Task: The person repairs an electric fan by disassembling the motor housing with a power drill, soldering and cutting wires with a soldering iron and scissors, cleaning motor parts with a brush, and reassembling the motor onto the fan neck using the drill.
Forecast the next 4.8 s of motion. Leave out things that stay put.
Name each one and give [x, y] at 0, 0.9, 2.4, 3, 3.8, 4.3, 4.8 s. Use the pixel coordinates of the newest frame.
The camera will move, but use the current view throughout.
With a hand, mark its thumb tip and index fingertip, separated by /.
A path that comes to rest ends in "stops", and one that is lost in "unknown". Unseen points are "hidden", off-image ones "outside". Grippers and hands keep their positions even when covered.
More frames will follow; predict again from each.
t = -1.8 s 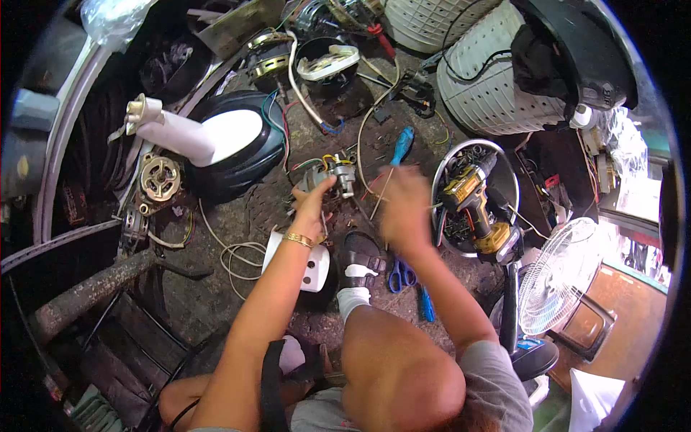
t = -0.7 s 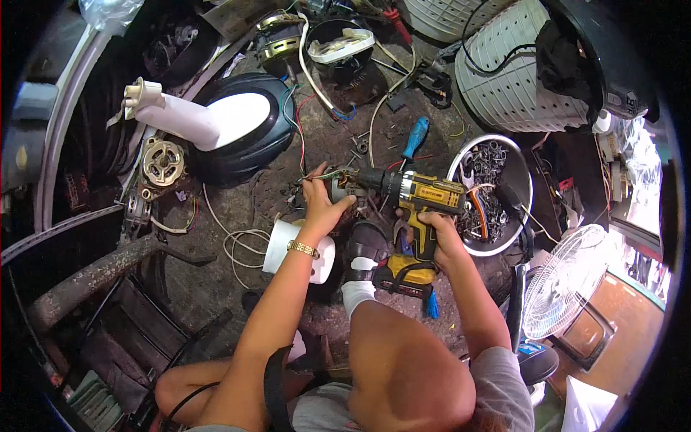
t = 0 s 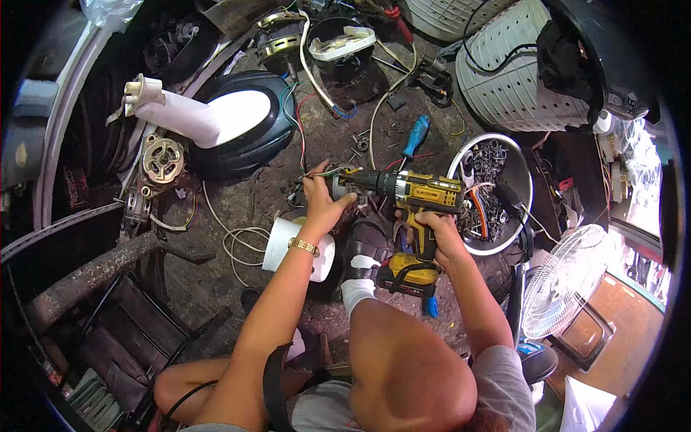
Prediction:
yellow and black cordless drill: [423, 197] [416, 186] [414, 227] [410, 225] [457, 246] [482, 203] [483, 205]
grey metal fan motor with wires: [340, 186] [341, 187] [342, 185] [340, 185] [350, 186] [354, 187] [340, 183]
left hand: [353, 198]/[327, 161] [352, 199]/[314, 159] [345, 211]/[324, 158] [335, 209]/[320, 163] [332, 201]/[337, 158] [344, 204]/[339, 167] [320, 208]/[325, 165]
right hand: [417, 217]/[409, 204] [410, 207]/[402, 197] [407, 248]/[401, 238] [398, 244]/[392, 240] [448, 276]/[465, 238] [491, 224]/[498, 198] [367, 163]/[367, 161]

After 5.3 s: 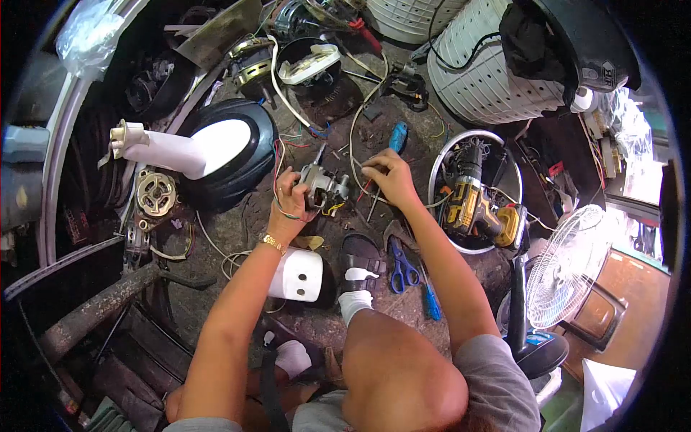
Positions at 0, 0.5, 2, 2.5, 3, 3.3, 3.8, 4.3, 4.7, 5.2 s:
yellow and black cordless drill: [469, 205] [469, 205] [469, 205] [469, 205] [469, 205] [469, 205] [469, 205] [469, 201] [433, 221] [392, 209]
left hand: [313, 204]/[305, 185] [315, 220]/[299, 179] [266, 207]/[265, 200] [307, 210]/[312, 214] [307, 201]/[312, 206] [306, 198]/[310, 202] [305, 195]/[304, 199] [307, 199]/[293, 179] [311, 182]/[315, 163] [309, 182]/[319, 166]
right hand: [365, 171]/[369, 163] [336, 176]/[336, 170] [344, 163]/[348, 160] [328, 222]/[317, 212] [389, 237]/[383, 224] [398, 239]/[393, 226] [470, 227]/[479, 199] [475, 214]/[491, 178] [419, 240]/[417, 223] [379, 224]/[374, 214]

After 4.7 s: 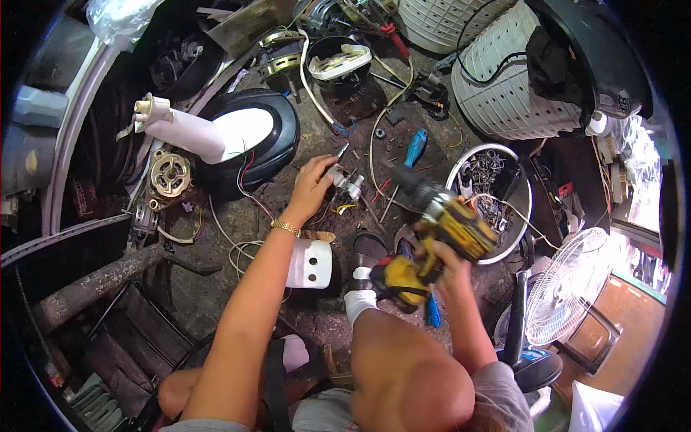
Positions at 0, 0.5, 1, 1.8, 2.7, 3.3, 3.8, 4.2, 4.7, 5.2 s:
yellow and black cordless drill: [448, 227] [407, 212] [407, 210] [406, 200] [400, 251] [377, 245] [374, 242] [370, 239] [363, 236] [489, 278]
left hand: [331, 178]/[336, 160] [328, 178]/[340, 163] [329, 178]/[341, 163] [330, 178]/[333, 155] [333, 214]/[327, 156] [327, 199]/[330, 159] [333, 206]/[330, 159] [327, 207]/[329, 159] [323, 207]/[329, 159] [294, 200]/[273, 174]
right hand: [433, 244]/[432, 228] [395, 225]/[390, 215] [393, 226]/[388, 217] [395, 216]/[386, 204] [393, 272]/[407, 246] [375, 254]/[391, 234] [371, 251]/[388, 229] [368, 246]/[384, 225] [362, 243]/[378, 222] [464, 278]/[491, 256]

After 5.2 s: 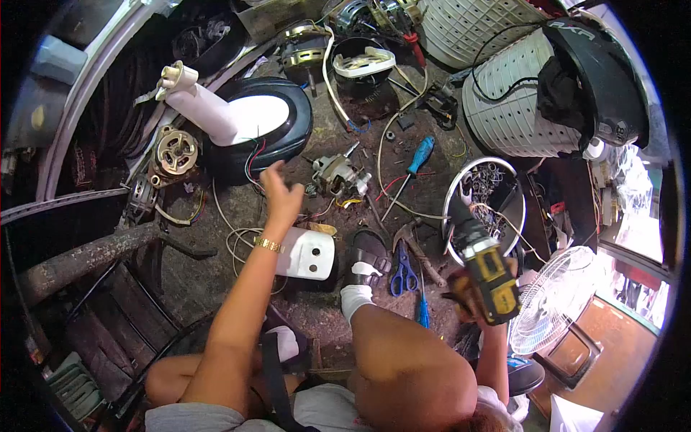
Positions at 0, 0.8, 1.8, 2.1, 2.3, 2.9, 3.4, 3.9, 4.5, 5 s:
yellow and black cordless drill: [489, 275] [491, 217] stops
grey metal fan motor with wires: [339, 176] [338, 171] [346, 197] [353, 201] [357, 201] [364, 193] [434, 180] [487, 195] [461, 175] [293, 46]
fan stand with white neck and dark base: [242, 123] [242, 123] [242, 123] [242, 123] [242, 123] [242, 123] [242, 123] [236, 123] [266, 135] [264, 162]
left hand: [303, 190]/[285, 163] [317, 156]/[347, 165] [350, 223]/[333, 172] [356, 230]/[345, 178] [360, 229]/[350, 178] [367, 219]/[348, 172] [372, 281]/[387, 213] [200, 105]/[195, 83] [238, 110]/[194, 120] [268, 131]/[224, 119]
right hand: [465, 276]/[490, 257] [499, 238]/[509, 214] [381, 176]/[362, 140] [390, 182]/[393, 171] [392, 185]/[405, 173] [407, 174]/[419, 149] [453, 204]/[425, 171] [515, 207]/[457, 164] [507, 186]/[452, 158] [390, 2]/[303, 28]

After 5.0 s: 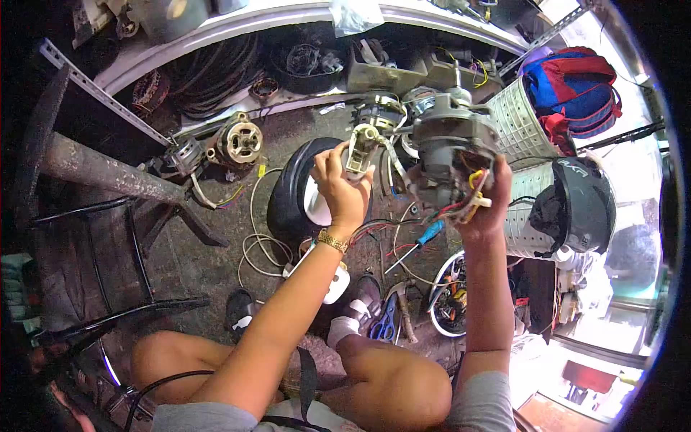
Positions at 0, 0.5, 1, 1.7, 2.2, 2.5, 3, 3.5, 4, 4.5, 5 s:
grey metal fan motor with wires: [453, 146] [407, 153] [335, 140] [302, 126] [291, 123] [298, 125] [300, 132] [318, 143] [300, 93] [352, 99] [334, 100]
fan stand with white neck and dark base: [318, 189] [312, 187] [334, 207] [323, 193] [316, 193] [317, 194] [320, 193] [324, 192] [328, 167] [333, 177] [328, 177]
small metal screw: hidden hidden hidden hidden hidden [372, 172] [357, 159] [391, 196] [386, 198] [372, 150] [361, 151]
left hand: [369, 170]/[349, 145] [371, 171]/[356, 156] [345, 186]/[333, 167] [341, 161]/[320, 142] [306, 179]/[297, 163] [342, 177]/[330, 138] [340, 175]/[333, 130] [357, 158]/[349, 143] [322, 134]/[314, 112] [361, 131]/[349, 110] [337, 142]/[337, 125]
right hand: [504, 157]/[459, 139] [432, 150]/[414, 133] [352, 139]/[379, 100] [386, 261]/[386, 257] [368, 267]/[372, 265] [377, 175]/[370, 170] [363, 162]/[353, 153] [397, 199]/[388, 193] [395, 200]/[387, 194] [383, 160]/[381, 155] [376, 169]/[373, 164]

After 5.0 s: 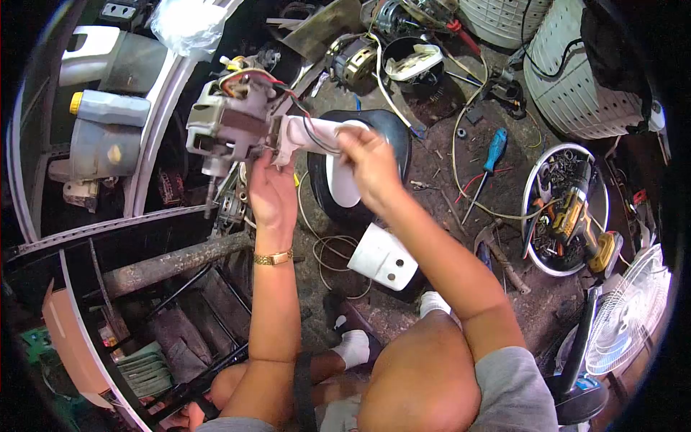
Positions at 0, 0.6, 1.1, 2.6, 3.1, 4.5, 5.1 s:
yellow and black cordless drill: [573, 214] [573, 214] [573, 214] [573, 214] [573, 213] [414, 184] [414, 172]
fan stand with white neck and dark base: [340, 157] [348, 150] [350, 148] [349, 162] [344, 159] [326, 171] [326, 176]
small metal screw: [317, 127] [281, 152] [281, 154] hidden hidden hidden hidden
left hand: [264, 150]/[260, 131] [264, 156]/[259, 141] [266, 158]/[263, 143] [278, 156]/[259, 146] [281, 156]/[263, 147] [286, 156]/[273, 152] [287, 163]/[266, 148]
right hand: [339, 136]/[336, 132] [286, 151]/[281, 151] [288, 151]/[283, 151] [498, 273]/[506, 245] [583, 245]/[593, 198] [390, 222]/[381, 199] [387, 210]/[378, 192]

